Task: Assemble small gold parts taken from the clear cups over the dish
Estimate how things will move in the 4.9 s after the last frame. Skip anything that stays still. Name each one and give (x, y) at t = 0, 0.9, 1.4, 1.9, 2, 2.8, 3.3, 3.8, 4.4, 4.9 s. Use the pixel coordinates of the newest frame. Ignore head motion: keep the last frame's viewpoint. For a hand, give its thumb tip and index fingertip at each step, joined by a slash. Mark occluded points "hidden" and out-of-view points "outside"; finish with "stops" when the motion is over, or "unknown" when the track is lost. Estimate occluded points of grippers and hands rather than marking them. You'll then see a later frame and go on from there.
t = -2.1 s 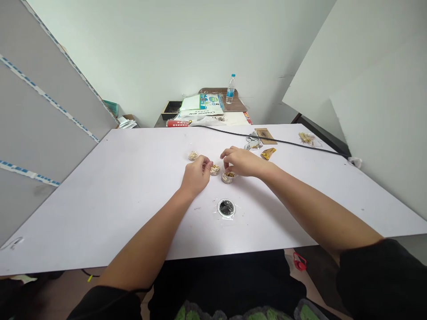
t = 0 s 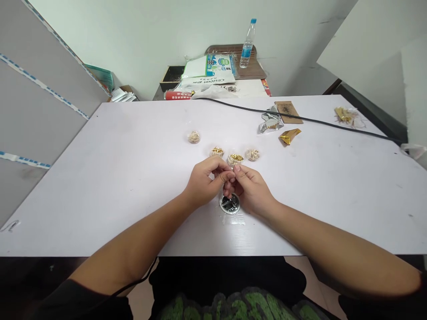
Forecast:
small gold part: (234, 172) (234, 171) (236, 176) (236, 176) (236, 175) (236, 171) (232, 172) (228, 167) (222, 171) (227, 168)
left hand: (236, 172)/(229, 177) (237, 172)/(230, 183) (242, 172)/(230, 186) (241, 171)/(229, 184) (241, 171)/(230, 183) (233, 174)/(226, 185) (231, 172)/(223, 182) (226, 166)/(221, 175) (222, 162)/(219, 171) (224, 164)/(219, 173)
right hand: (234, 164)/(230, 179) (238, 163)/(238, 184) (238, 164)/(236, 184) (239, 164)/(238, 184) (238, 164)/(238, 184) (232, 165)/(238, 183) (228, 165)/(235, 181) (232, 164)/(233, 175) (230, 171)/(235, 171) (229, 173)/(231, 172)

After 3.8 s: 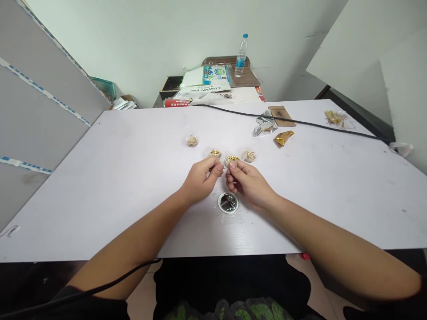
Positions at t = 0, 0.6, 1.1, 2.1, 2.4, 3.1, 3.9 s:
left hand: (223, 166)/(219, 175) (219, 162)/(216, 171) (221, 163)/(217, 173) (233, 168)/(226, 183) (231, 168)/(225, 183) (230, 173)/(223, 184) (230, 170)/(227, 182)
right hand: (228, 163)/(230, 174) (226, 169)/(232, 170) (225, 172)/(228, 171) (231, 166)/(235, 162) (231, 166)/(235, 163) (227, 169)/(234, 164) (226, 168)/(226, 165)

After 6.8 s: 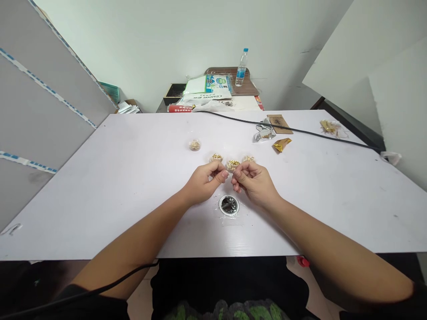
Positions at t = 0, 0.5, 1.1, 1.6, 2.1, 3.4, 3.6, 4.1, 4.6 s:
left hand: (228, 172)/(223, 179) (227, 170)/(224, 176) (232, 171)/(226, 184) (232, 169)/(226, 184) (232, 170)/(226, 184) (231, 178)/(225, 189) (231, 180)/(227, 190) (229, 175)/(225, 185) (224, 168)/(221, 174)
right hand: (233, 171)/(236, 173) (232, 171)/(229, 167) (233, 172)/(234, 168) (233, 173)/(236, 170) (232, 174)/(236, 172) (228, 174)/(232, 174) (227, 176)/(230, 174) (226, 175)/(226, 170) (230, 173)/(226, 172)

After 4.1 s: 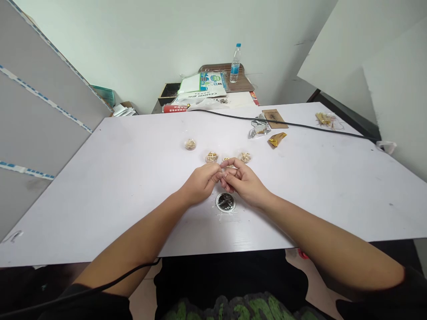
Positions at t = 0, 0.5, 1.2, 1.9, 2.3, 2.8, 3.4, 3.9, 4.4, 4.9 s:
left hand: (223, 173)/(220, 183) (218, 166)/(216, 172) (221, 169)/(214, 171) (220, 169)/(216, 170) (219, 169)/(215, 171) (218, 169)/(216, 171) (219, 171)/(218, 173) (222, 171)/(220, 171) (224, 172)/(222, 174) (222, 169)/(220, 171)
right hand: (220, 173)/(221, 168) (223, 171)/(220, 170) (223, 172)/(221, 173) (218, 178)/(223, 176) (219, 177)/(225, 176) (219, 174)/(227, 175) (217, 178)/(222, 174) (225, 167)/(227, 170) (224, 168)/(225, 171) (223, 169)/(222, 167)

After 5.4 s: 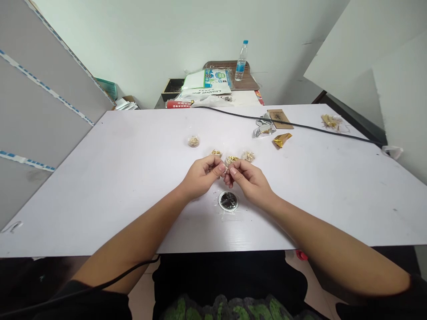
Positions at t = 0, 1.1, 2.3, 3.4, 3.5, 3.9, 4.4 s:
left hand: (230, 165)/(223, 173) (234, 168)/(224, 180) (228, 167)/(220, 177) (225, 176)/(219, 184) (225, 176)/(219, 184) (226, 174)/(222, 181) (223, 170)/(220, 176)

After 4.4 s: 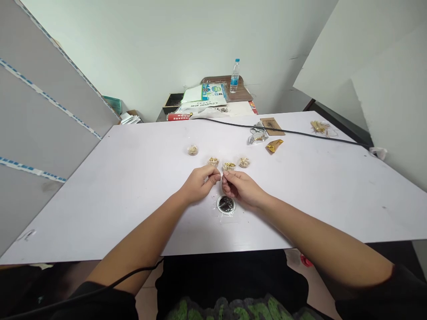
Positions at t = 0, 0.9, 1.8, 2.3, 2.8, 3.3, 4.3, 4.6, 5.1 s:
left hand: (219, 175)/(217, 181) (214, 172)/(212, 174) (215, 174)/(213, 177) (214, 170)/(211, 173) (215, 170)/(212, 173) (215, 171)/(211, 175) stops
right hand: (222, 170)/(225, 183) (255, 144)/(255, 151) (258, 140)/(255, 155) (254, 143)/(253, 153) (231, 157)/(229, 157) (231, 164)/(226, 164) (235, 168)/(232, 166) unknown

